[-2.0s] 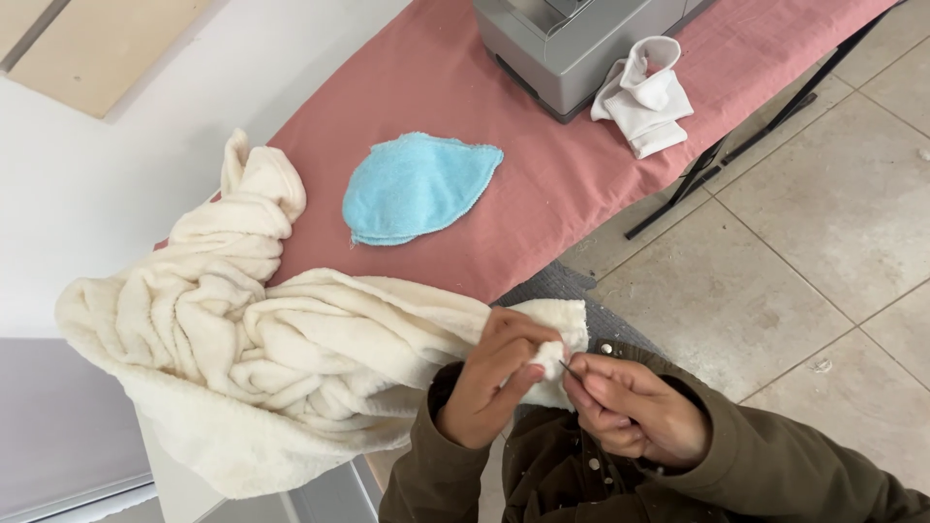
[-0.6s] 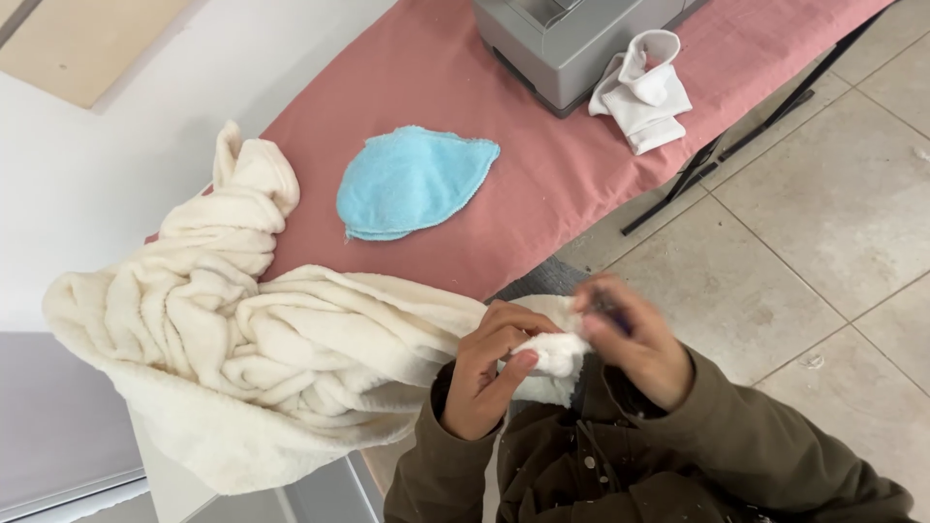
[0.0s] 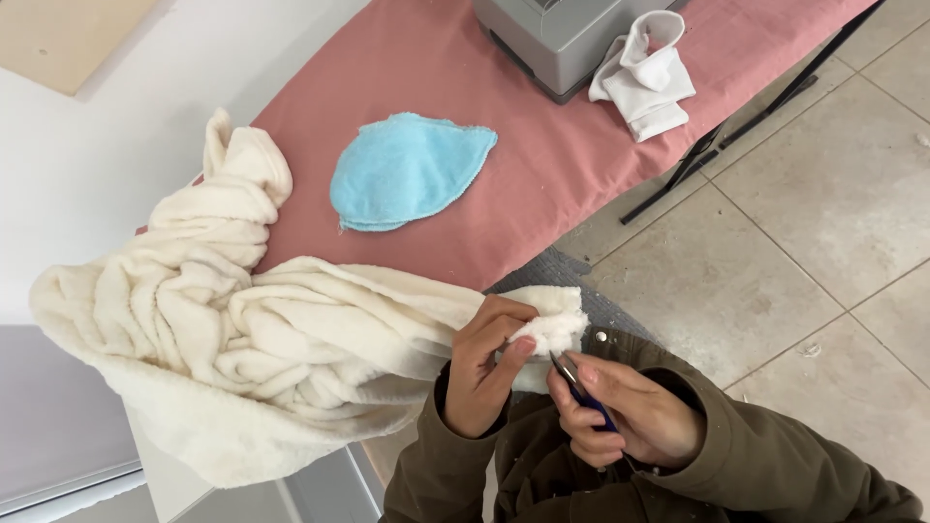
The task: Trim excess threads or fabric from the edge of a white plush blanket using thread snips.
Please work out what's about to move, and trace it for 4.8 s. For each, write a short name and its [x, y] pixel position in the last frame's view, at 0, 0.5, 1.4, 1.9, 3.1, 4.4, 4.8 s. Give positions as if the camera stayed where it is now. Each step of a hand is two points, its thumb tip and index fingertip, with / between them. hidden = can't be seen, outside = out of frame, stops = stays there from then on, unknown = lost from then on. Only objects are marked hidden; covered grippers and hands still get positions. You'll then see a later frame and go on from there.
blue-handled thread snips: [583, 392] [577, 379] [599, 357] [606, 350] [611, 344] [612, 357] [616, 353]
left hand: [532, 337]/[533, 340] [541, 346]/[545, 346] [531, 331]/[521, 335] [546, 343]/[541, 341] [550, 341]/[544, 331] [556, 354]/[547, 345] [557, 355]/[539, 349]
right hand: [586, 364]/[566, 402] [581, 357]/[573, 393] [562, 368]/[559, 361] [572, 351]/[564, 353] [580, 328]/[572, 314] [590, 369]/[589, 351] [592, 371]/[597, 342]

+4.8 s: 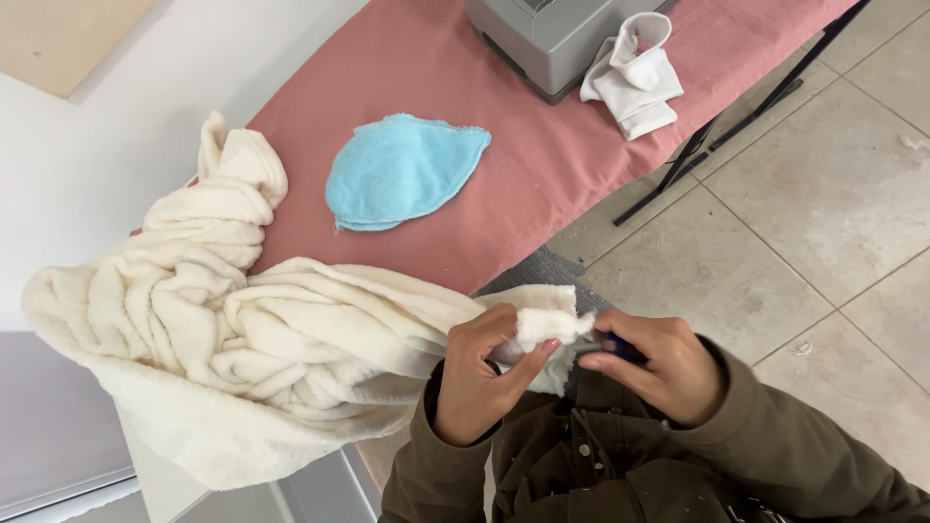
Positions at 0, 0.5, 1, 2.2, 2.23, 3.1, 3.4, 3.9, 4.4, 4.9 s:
white plush blanket: [256, 340] [222, 337] [228, 343] [228, 339] [229, 339] [268, 340] [269, 343] stops
blue-handled thread snips: [613, 346] [603, 353] [632, 308] [604, 343] [607, 341] [599, 357] [596, 349] [620, 360] [635, 315] [615, 309]
left hand: [556, 346]/[538, 341] [551, 349]/[549, 329] [554, 353]/[537, 336] [546, 347]/[532, 336] [547, 347]/[533, 336] [544, 341]/[523, 350] [548, 341]/[541, 349] [551, 345]/[533, 355] [569, 359]/[556, 354] [560, 349]/[538, 347]
right hand: [589, 364]/[594, 335] [584, 338]/[562, 319] [592, 307]/[582, 297] [584, 324]/[572, 315] [581, 323]/[571, 316] [577, 374]/[583, 344] [576, 364]/[581, 337] [576, 361]/[573, 329] [595, 314]/[586, 313] [580, 320]/[571, 314]

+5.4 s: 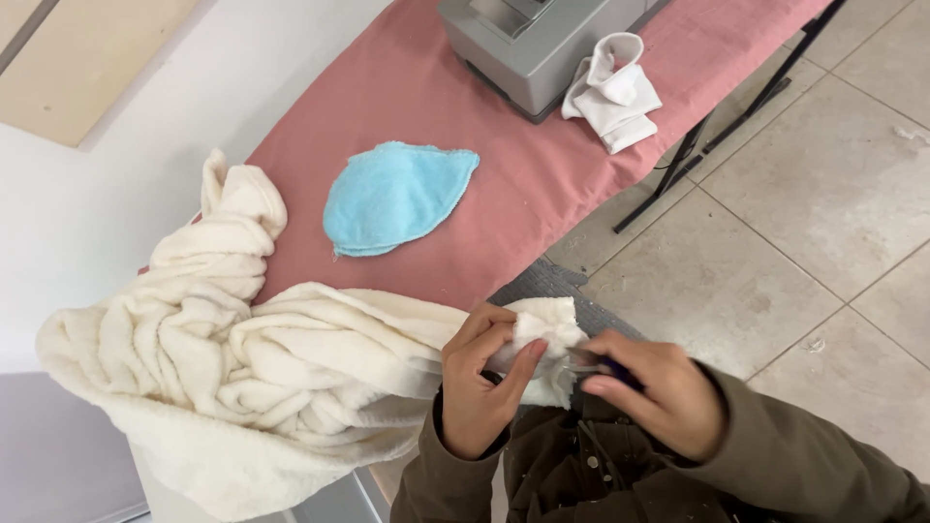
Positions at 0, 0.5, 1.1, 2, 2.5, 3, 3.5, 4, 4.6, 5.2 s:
white plush blanket: [264, 365] [269, 362] [271, 364] [271, 365] [250, 361] [252, 366] [257, 358] [283, 339] [291, 317] [317, 329]
blue-handled thread snips: [607, 366] [595, 355] [575, 346] [609, 306] [559, 328] [590, 316] [662, 318] [698, 320] [660, 335] [654, 344]
left hand: [541, 345]/[530, 342] [547, 350]/[543, 337] [555, 360]/[547, 344] [558, 371]/[548, 366] [431, 328]/[444, 310] [512, 338]/[511, 330] [488, 357]/[466, 337] [239, 329]/[236, 294] [397, 238]/[393, 203] [588, 364]/[579, 330]
right hand: [587, 384]/[584, 360] [576, 369]/[576, 351] [579, 346]/[577, 372] [580, 318]/[590, 326] [530, 354]/[532, 346] [551, 356]/[546, 296] [620, 331]/[620, 320] [656, 327]/[660, 312] [625, 346]/[622, 336] [618, 353]/[623, 339]

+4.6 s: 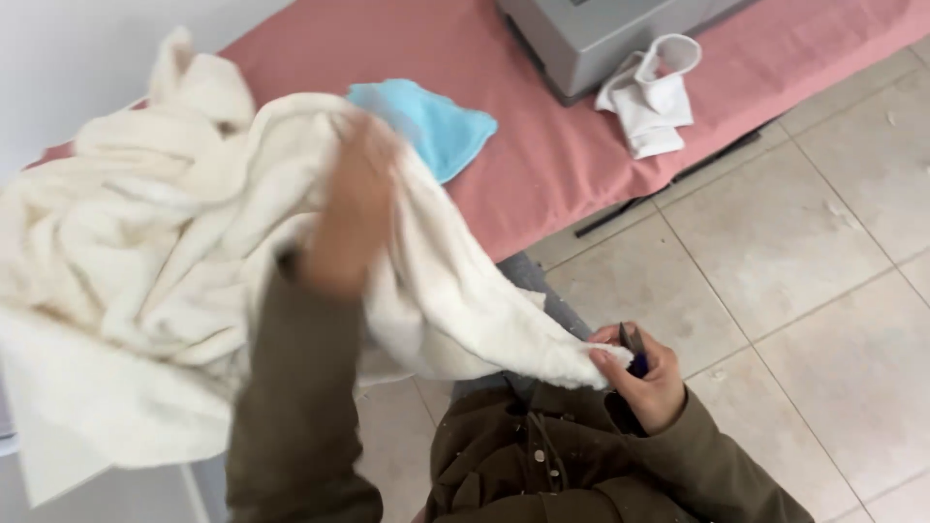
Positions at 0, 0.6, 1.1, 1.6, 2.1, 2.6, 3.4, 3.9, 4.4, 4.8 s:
white plush blanket: [232, 254] [263, 275] [298, 273] [306, 279] [304, 273] [307, 265] [310, 264] [310, 270] [314, 264] [318, 262]
blue-handled thread snips: [635, 352] [633, 362] [627, 364] [632, 355] [619, 404] [617, 396] [621, 395] [620, 403] [619, 392] [622, 395]
left hand: [378, 189]/[383, 146] [561, 368]/[554, 330] [573, 368]/[576, 352] [580, 375]/[580, 361] [573, 398]/[582, 378] [579, 395]/[583, 378] [574, 391]/[574, 374] [575, 383]/[575, 366] [579, 386]/[582, 370] [580, 389]/[582, 371]
right hand: [597, 355]/[596, 344] [595, 363]/[603, 350] [588, 372]/[598, 343] [616, 357]/[617, 337] [607, 420]/[607, 393] [608, 413]/[616, 386] [607, 406]/[611, 383] [602, 416]/[606, 391] [602, 404]/[613, 382] [603, 409]/[614, 382]

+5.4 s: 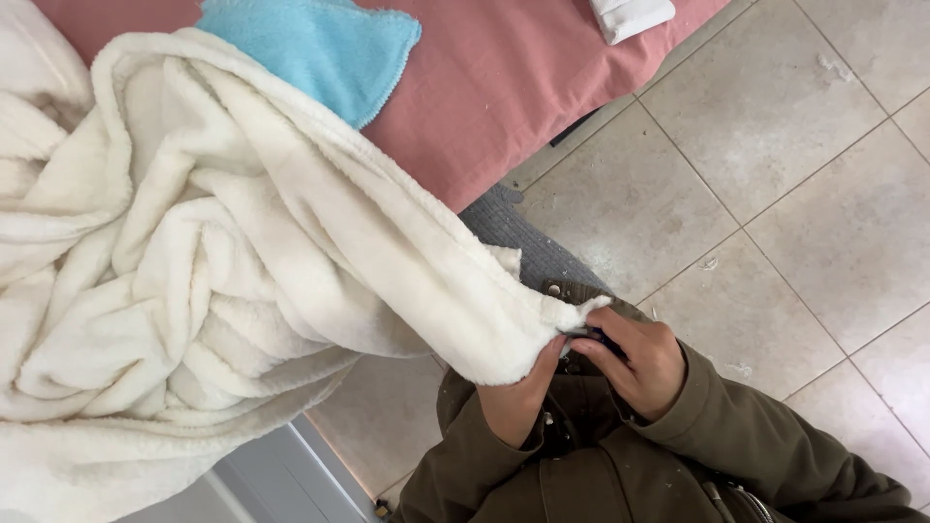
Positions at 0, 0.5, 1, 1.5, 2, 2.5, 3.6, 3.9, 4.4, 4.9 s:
blue-handled thread snips: [594, 336] [576, 330] [596, 335] [581, 335] [615, 356] [608, 303] [602, 325] [602, 324] [613, 348] [598, 335]
left hand: [559, 346]/[558, 326] [555, 343]/[551, 324] [558, 346]/[553, 325] [558, 349]/[555, 328] [556, 337]/[562, 321] [542, 334]/[542, 313] [516, 321]/[531, 295] [546, 332]/[542, 307] [551, 333]/[546, 312] [551, 329]/[551, 304]
right hand: [577, 348]/[583, 325] [592, 329]/[579, 353] [580, 348]/[589, 321] [590, 337]/[583, 346] [589, 334]/[576, 316] [578, 302]/[572, 298] [585, 328]/[579, 310] [584, 327]/[577, 309] [601, 370]/[600, 337] [578, 347]/[579, 325]

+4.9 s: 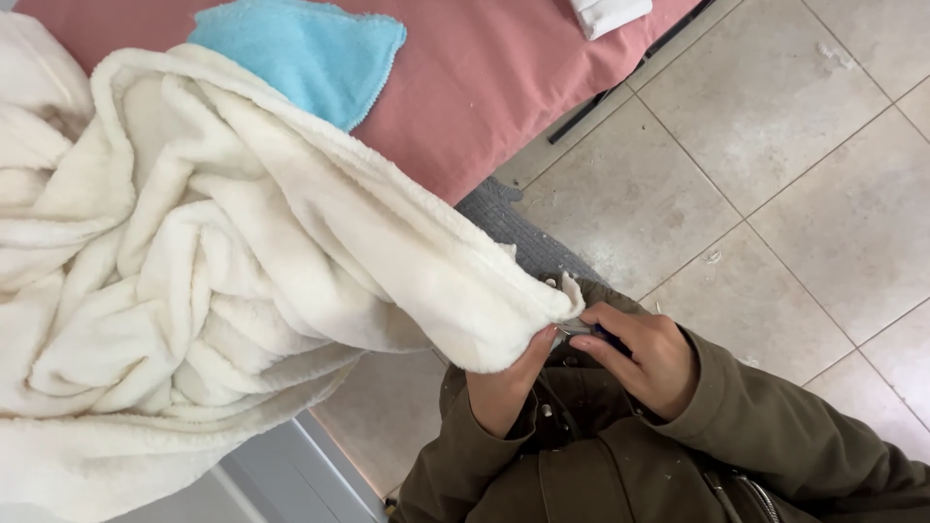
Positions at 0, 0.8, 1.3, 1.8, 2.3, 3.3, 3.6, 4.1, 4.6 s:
blue-handled thread snips: [597, 333] [596, 329] [616, 341] [604, 303] [602, 295] [600, 326] [605, 326] [591, 291] [601, 301]
left hand: [549, 328]/[548, 302] [551, 327]/[552, 297] [545, 330]/[548, 308] [540, 329]/[540, 305] [544, 331]/[551, 312] [557, 326]/[557, 302] [548, 328]/[550, 307] [534, 316]/[537, 294] [531, 301]/[525, 270]
right hand: [577, 345]/[578, 323] [575, 340]/[575, 325] [576, 356]/[591, 315] [574, 306]/[577, 296] [571, 303]/[574, 290] [585, 333]/[581, 326] [587, 340]/[586, 324] [558, 298]/[564, 281] [564, 307]/[569, 288]

